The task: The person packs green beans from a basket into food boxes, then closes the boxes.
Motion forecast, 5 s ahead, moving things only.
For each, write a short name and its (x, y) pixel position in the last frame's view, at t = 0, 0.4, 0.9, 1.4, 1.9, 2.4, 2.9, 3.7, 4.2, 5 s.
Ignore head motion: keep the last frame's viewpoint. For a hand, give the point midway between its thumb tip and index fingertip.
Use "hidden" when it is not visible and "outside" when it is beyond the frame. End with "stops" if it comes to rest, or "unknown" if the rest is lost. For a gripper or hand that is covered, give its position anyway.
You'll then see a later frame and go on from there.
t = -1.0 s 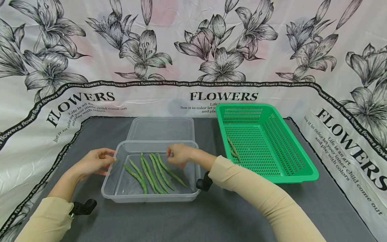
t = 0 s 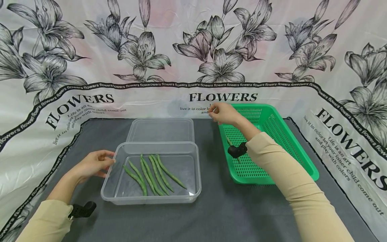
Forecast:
green bean: (230, 145) (230, 145) (230, 145) (230, 145) (233, 149) (233, 147) (237, 136) (238, 123) (226, 123) (199, 136)
right hand: (212, 115) (227, 119) (234, 132) (232, 140) (233, 144) (234, 142) (239, 135) (238, 120) (225, 118) (199, 131)

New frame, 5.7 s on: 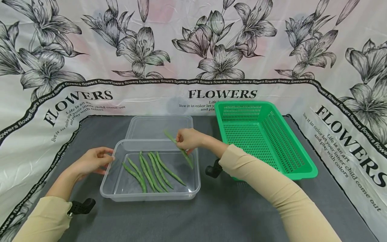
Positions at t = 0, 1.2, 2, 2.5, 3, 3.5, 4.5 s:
green bean: (181, 149) (177, 167) stops
right hand: (181, 144) (175, 152) (194, 121) (212, 112) (227, 112) (230, 121) (230, 137)

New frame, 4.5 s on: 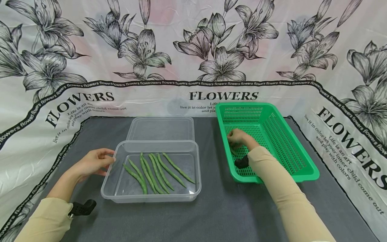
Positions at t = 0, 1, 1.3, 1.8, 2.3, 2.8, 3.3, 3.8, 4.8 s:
green bean: (233, 151) (233, 147) (234, 134) (236, 124) (228, 121) (209, 125) (193, 134) (179, 146) (174, 166)
right hand: (231, 139) (234, 138) (236, 133) (237, 122) (229, 117) (211, 123) (194, 133) (181, 145) (176, 164)

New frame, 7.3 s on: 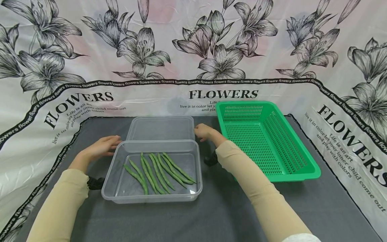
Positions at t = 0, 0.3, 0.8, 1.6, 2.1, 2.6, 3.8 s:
translucent plastic lid: (161, 130) (161, 130) (160, 129) (154, 113) (151, 113) (148, 110) (149, 144)
left hand: (124, 136) (126, 135) (127, 134) (117, 124) (117, 121) (114, 121) (111, 137)
right hand: (197, 129) (196, 130) (195, 129) (194, 116) (194, 112) (195, 109) (196, 132)

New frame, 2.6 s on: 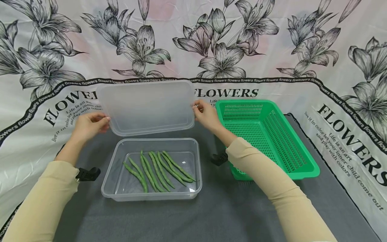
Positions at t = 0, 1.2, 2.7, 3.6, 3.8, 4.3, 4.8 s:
translucent plastic lid: (148, 108) (150, 142) (153, 166) stops
left hand: (114, 119) (111, 135) (118, 155) (119, 155) (119, 156) (119, 155) (122, 150)
right hand: (195, 107) (196, 131) (201, 155) (201, 160) (202, 161) (201, 159) (196, 148)

